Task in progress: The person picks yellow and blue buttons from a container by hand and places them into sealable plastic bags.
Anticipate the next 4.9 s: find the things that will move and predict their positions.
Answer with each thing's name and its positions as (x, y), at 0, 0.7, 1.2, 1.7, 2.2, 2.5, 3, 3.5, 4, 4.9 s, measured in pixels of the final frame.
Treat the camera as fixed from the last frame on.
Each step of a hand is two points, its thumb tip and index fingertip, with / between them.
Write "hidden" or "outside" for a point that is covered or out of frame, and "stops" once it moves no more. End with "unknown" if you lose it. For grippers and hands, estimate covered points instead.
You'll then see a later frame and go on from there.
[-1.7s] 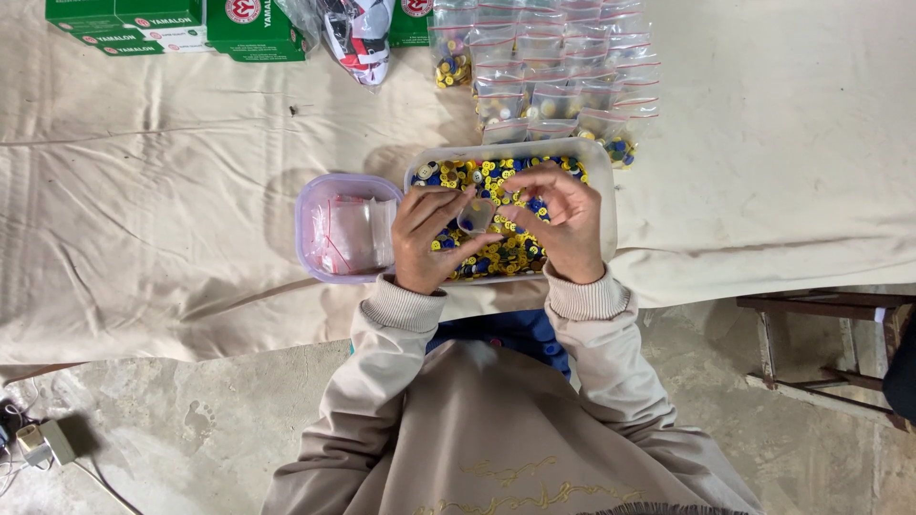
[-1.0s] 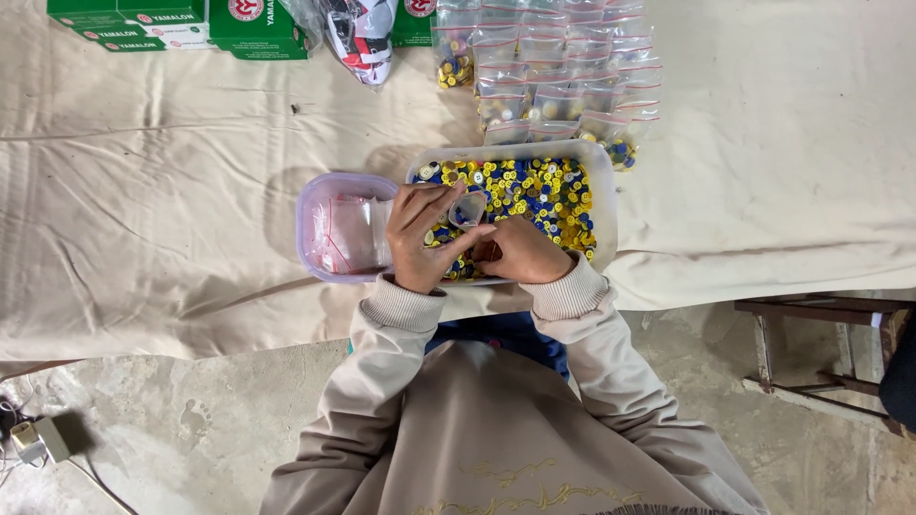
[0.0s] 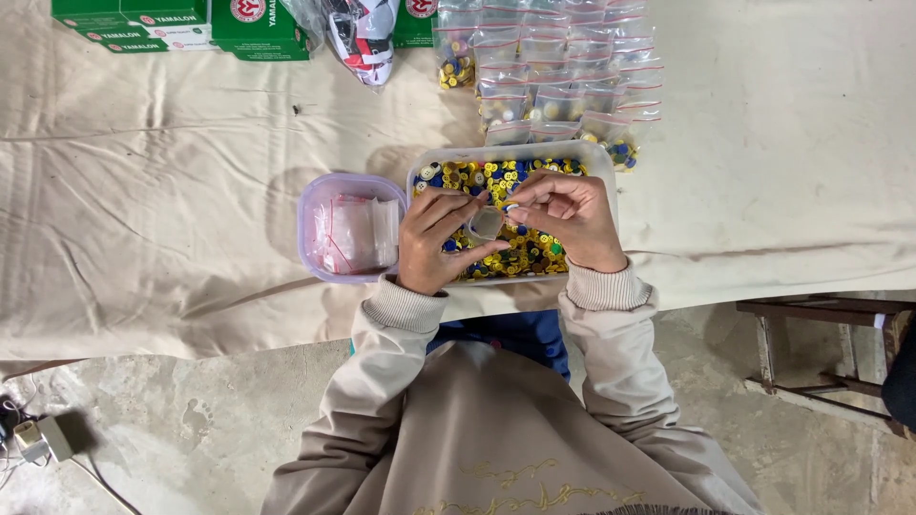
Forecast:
small clear zip bag: (485, 223) (482, 224) (479, 220) (458, 207) (453, 205) (454, 207) (477, 219) (477, 221) (455, 207) (458, 207)
left hand: (506, 236)/(483, 202) (504, 234)/(483, 197) (499, 234)/(476, 192) (482, 221)/(441, 174) (479, 215)/(432, 172) (478, 215)/(431, 172) (498, 231)/(466, 175) (495, 230)/(470, 178) (483, 219)/(424, 166) (483, 219)/(436, 170)
right hand: (511, 213)/(512, 201) (494, 218)/(495, 206) (495, 212)/(490, 203) (509, 199)/(498, 191) (463, 267)/(472, 262) (468, 264)/(476, 261) (507, 225)/(505, 213) (487, 214)/(491, 189) (484, 260)/(490, 250) (472, 259)/(478, 253)

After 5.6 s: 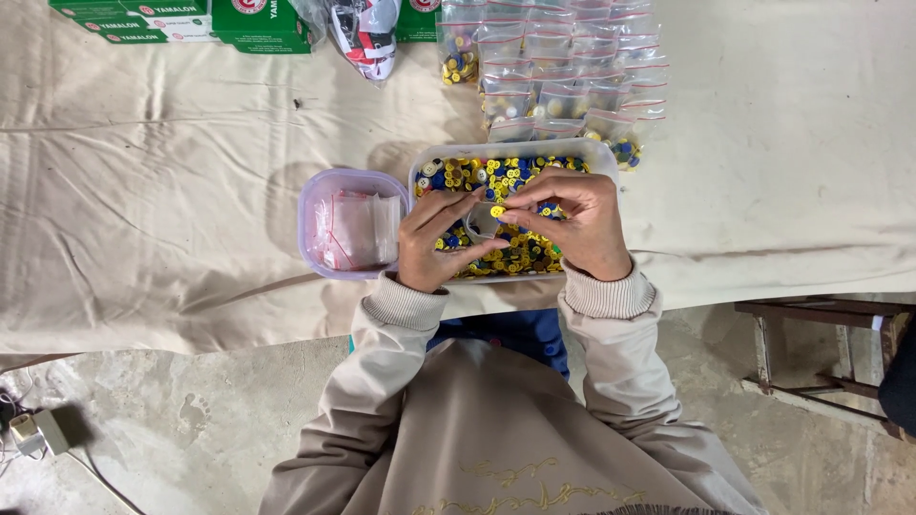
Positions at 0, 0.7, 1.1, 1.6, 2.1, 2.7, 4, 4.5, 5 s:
small clear zip bag: (484, 220) (482, 218) (459, 208) (457, 209) (458, 209) (465, 211) (485, 223) stops
left hand: (504, 237)/(479, 196) (497, 232)/(476, 191) (483, 221)/(436, 173) (481, 219)/(434, 172) (481, 217)/(434, 173) (489, 228)/(445, 171) (503, 237)/(478, 176) stops
right hand: (502, 213)/(504, 202) (485, 216)/(490, 194) (491, 220)/(483, 215) (459, 256)/(462, 237) (452, 254)/(467, 252) (514, 208)/(512, 193) (499, 208)/(507, 188) (500, 220)/(506, 172) (522, 247)/(521, 231)

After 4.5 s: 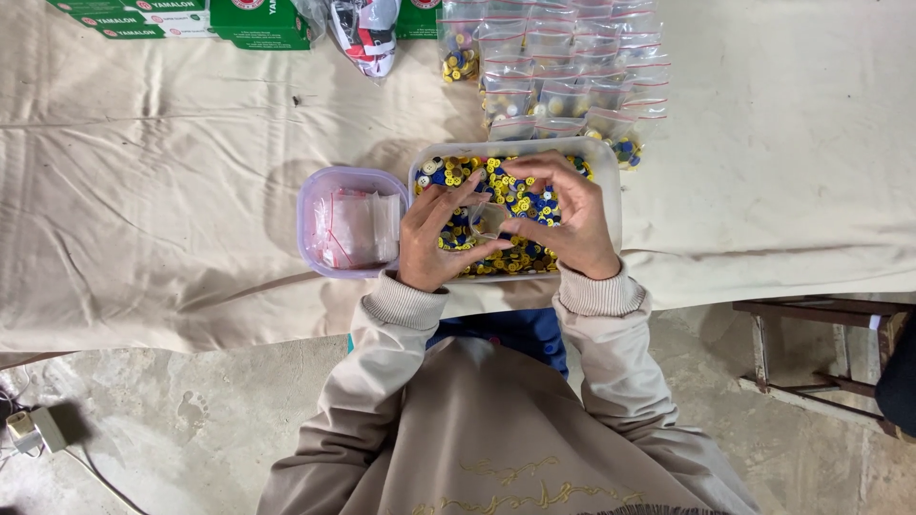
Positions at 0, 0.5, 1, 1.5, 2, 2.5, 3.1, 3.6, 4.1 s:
right hand: (501, 220)/(508, 171) (522, 247)/(521, 230) (514, 236)/(512, 234) (513, 215)/(513, 199) (503, 217)/(503, 191) (516, 216)/(512, 204) (504, 250)/(506, 244) (523, 216)/(520, 208) (517, 215)/(514, 199)

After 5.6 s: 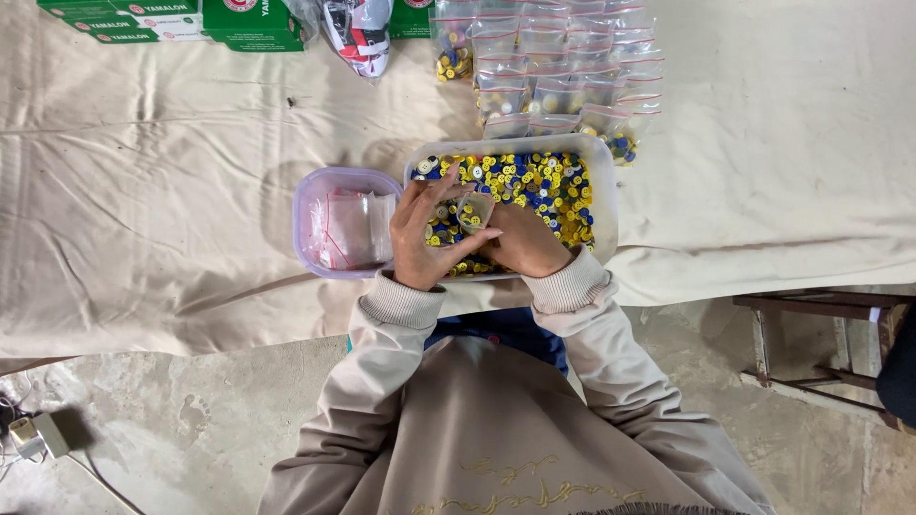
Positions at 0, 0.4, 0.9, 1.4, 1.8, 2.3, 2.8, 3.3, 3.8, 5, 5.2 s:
small clear zip bag: (472, 213) (474, 214) (504, 222) (505, 222) (504, 222) (504, 224) (471, 215) (477, 213) (496, 221) (465, 218) (466, 218)
left hand: (496, 226)/(455, 164) (496, 227)/(456, 166) (522, 237)/(498, 172) (530, 234)/(505, 168) (528, 234)/(504, 168) (526, 237)/(505, 172) (493, 227)/(449, 163) (499, 226)/(458, 163) (514, 232)/(482, 168) (490, 232)/(446, 169) (490, 232)/(446, 169)
right hand: (479, 239)/(483, 232) (495, 236)/(491, 228) (539, 213)/(542, 195) (534, 219)/(533, 201) (533, 222)/(531, 199) (520, 208)/(522, 189) (538, 202)/(541, 174) (536, 187)/(533, 190) (526, 212)/(524, 195) (536, 209)/(539, 186) (539, 212)/(543, 188)

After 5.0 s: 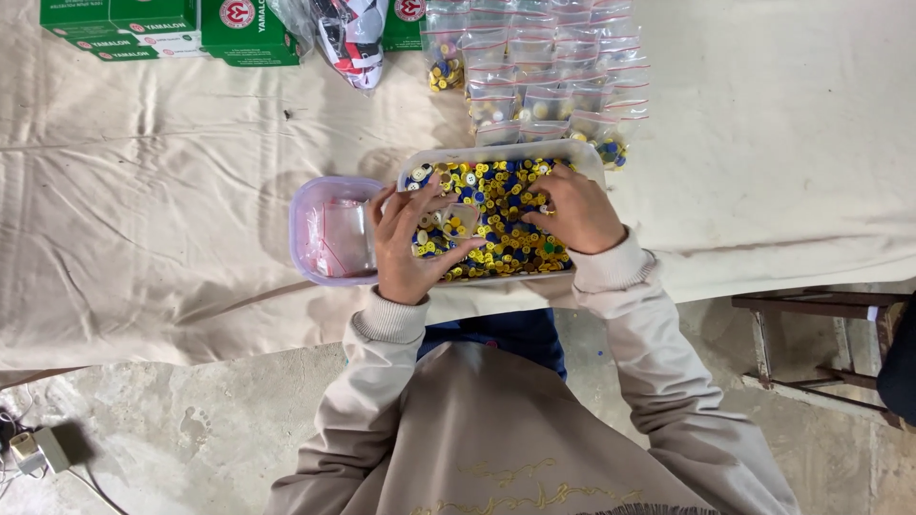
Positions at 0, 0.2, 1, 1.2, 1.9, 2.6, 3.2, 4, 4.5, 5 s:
small clear zip bag: (457, 222) (458, 222) (480, 228) stops
pinch of blue and yellow buttons: hidden hidden (524, 209) (507, 218) (504, 220) hidden hidden hidden hidden hidden
pinch of blue buttons: hidden hidden hidden hidden hidden hidden (520, 202) (504, 218) stops
left hand: (482, 236)/(437, 175) (482, 236)/(436, 175) (500, 243)/(462, 179) (507, 243)/(470, 179) (507, 243)/(470, 181) (499, 239)/(460, 176) (499, 242)/(459, 178) (505, 241)/(472, 178) stops
right hand: (529, 213)/(531, 191) (532, 216)/(536, 192) (522, 217)/(523, 201) (509, 226)/(506, 212) (506, 225)/(496, 206) (511, 216)/(511, 200) (518, 213)/(521, 198) (499, 232)/(499, 210) (501, 227)/(495, 209) (499, 224)/(499, 209)

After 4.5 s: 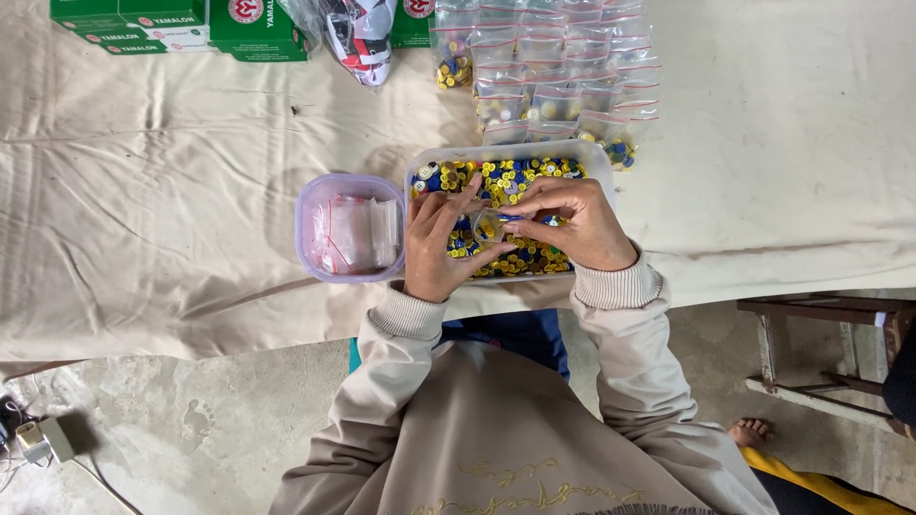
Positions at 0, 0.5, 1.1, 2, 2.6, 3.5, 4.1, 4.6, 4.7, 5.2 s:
pinch of yellow buttons: hidden hidden hidden (522, 206) (497, 209) hidden hidden hidden hidden hidden
right hand: (507, 227)/(501, 208) (504, 224)/(505, 209) (528, 205)/(524, 185) (522, 209)/(522, 198) (495, 218)/(494, 200) (496, 215)/(505, 158) (509, 224)/(504, 198) (510, 218)/(508, 210) (515, 217)/(517, 206) (501, 225)/(499, 210)

